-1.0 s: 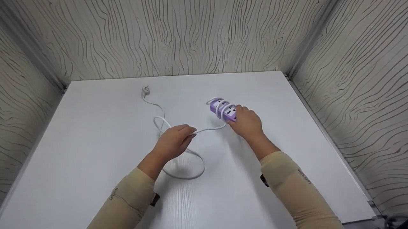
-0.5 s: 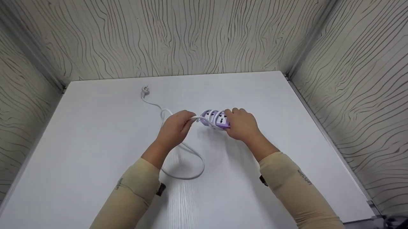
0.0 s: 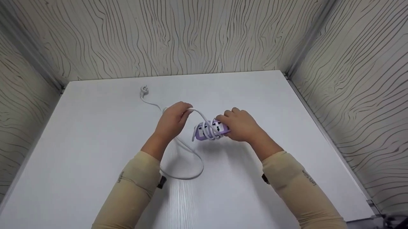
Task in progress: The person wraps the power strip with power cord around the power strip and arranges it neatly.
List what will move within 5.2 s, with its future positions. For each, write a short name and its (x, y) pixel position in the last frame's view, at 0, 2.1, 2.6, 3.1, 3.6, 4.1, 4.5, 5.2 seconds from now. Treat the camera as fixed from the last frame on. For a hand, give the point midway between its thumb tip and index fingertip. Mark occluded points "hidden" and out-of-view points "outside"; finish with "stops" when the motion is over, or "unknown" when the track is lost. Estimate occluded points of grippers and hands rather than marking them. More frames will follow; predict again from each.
purple power strip with white cord: (212, 130) (200, 116) (204, 103) (218, 91) (226, 93) (223, 106) (222, 108) (227, 109)
left hand: (197, 115) (209, 124) (207, 120) (205, 129) (204, 138) (196, 137) stops
right hand: (226, 133) (212, 125) (217, 114) (230, 105) (237, 107) (236, 119) (230, 118) (232, 115)

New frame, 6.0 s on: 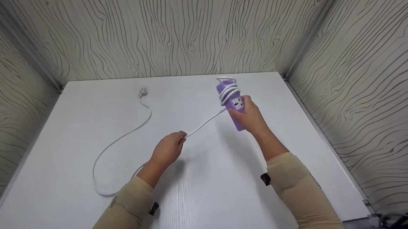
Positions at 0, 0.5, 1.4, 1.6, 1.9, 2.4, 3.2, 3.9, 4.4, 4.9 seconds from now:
purple power strip with white cord: (232, 101) (236, 100) (243, 107) (241, 109) (237, 107) (230, 106) (218, 109) (224, 103) (236, 101) (239, 102)
left hand: (191, 144) (183, 142) (157, 146) (148, 139) (151, 132) (165, 145) (200, 122) (207, 124) (203, 133) (198, 133)
right hand: (239, 109) (245, 109) (253, 117) (251, 120) (246, 117) (240, 115) (229, 117) (234, 113) (245, 111) (247, 112)

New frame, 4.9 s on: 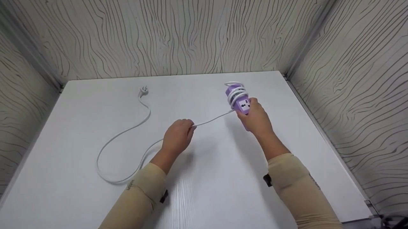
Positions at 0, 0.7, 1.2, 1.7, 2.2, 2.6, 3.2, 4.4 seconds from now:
purple power strip with white cord: (240, 101) (225, 111) (220, 118) (214, 132) (214, 137) (211, 141) (207, 138) (205, 115)
left hand: (199, 132) (206, 130) (210, 126) (208, 120) (208, 116) (205, 119) (207, 123) (203, 131)
right hand: (248, 111) (238, 121) (232, 128) (227, 139) (226, 140) (222, 143) (218, 142) (218, 123)

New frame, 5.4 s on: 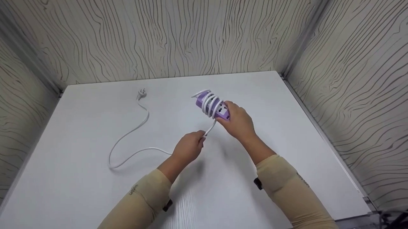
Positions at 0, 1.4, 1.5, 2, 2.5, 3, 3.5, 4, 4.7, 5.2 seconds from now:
purple power strip with white cord: (214, 106) (225, 106) (224, 105) (227, 104) (225, 109) (217, 119) (210, 128) (206, 138) (204, 137) (202, 127)
left hand: (211, 142) (202, 147) (202, 148) (200, 143) (201, 139) (204, 128) (201, 116) (196, 112) (195, 113) (197, 117)
right hand: (225, 116) (235, 114) (235, 114) (238, 115) (236, 120) (229, 129) (221, 133) (218, 140) (214, 140) (214, 132)

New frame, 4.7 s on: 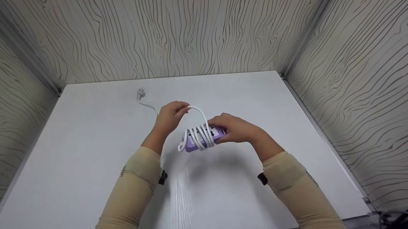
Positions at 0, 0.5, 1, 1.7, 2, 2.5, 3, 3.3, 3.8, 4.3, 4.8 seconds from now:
purple power strip with white cord: (204, 137) (202, 127) (202, 116) (200, 109) (203, 107) (206, 105) (208, 106) (212, 102) (224, 96) (219, 107) (210, 119)
left hand: (195, 113) (197, 117) (198, 128) (211, 132) (210, 135) (205, 142) (196, 145) (190, 146) (182, 142) (185, 137) (191, 129)
right hand: (214, 140) (214, 132) (213, 123) (213, 119) (217, 117) (220, 114) (223, 114) (227, 112) (239, 109) (233, 117) (226, 125)

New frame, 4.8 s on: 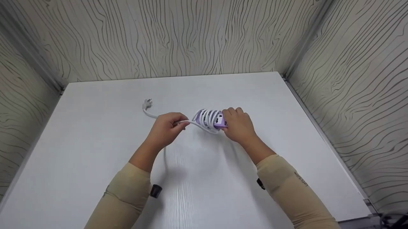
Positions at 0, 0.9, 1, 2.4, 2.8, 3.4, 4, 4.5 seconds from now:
purple power strip with white cord: (212, 119) (205, 140) (205, 141) (202, 144) (201, 135) (201, 119) (200, 110) (203, 105)
left hand: (194, 129) (190, 115) (189, 114) (197, 122) (201, 124) unknown
right hand: (228, 125) (219, 140) (219, 141) (214, 144) (215, 136) (215, 125) (216, 118) (219, 114)

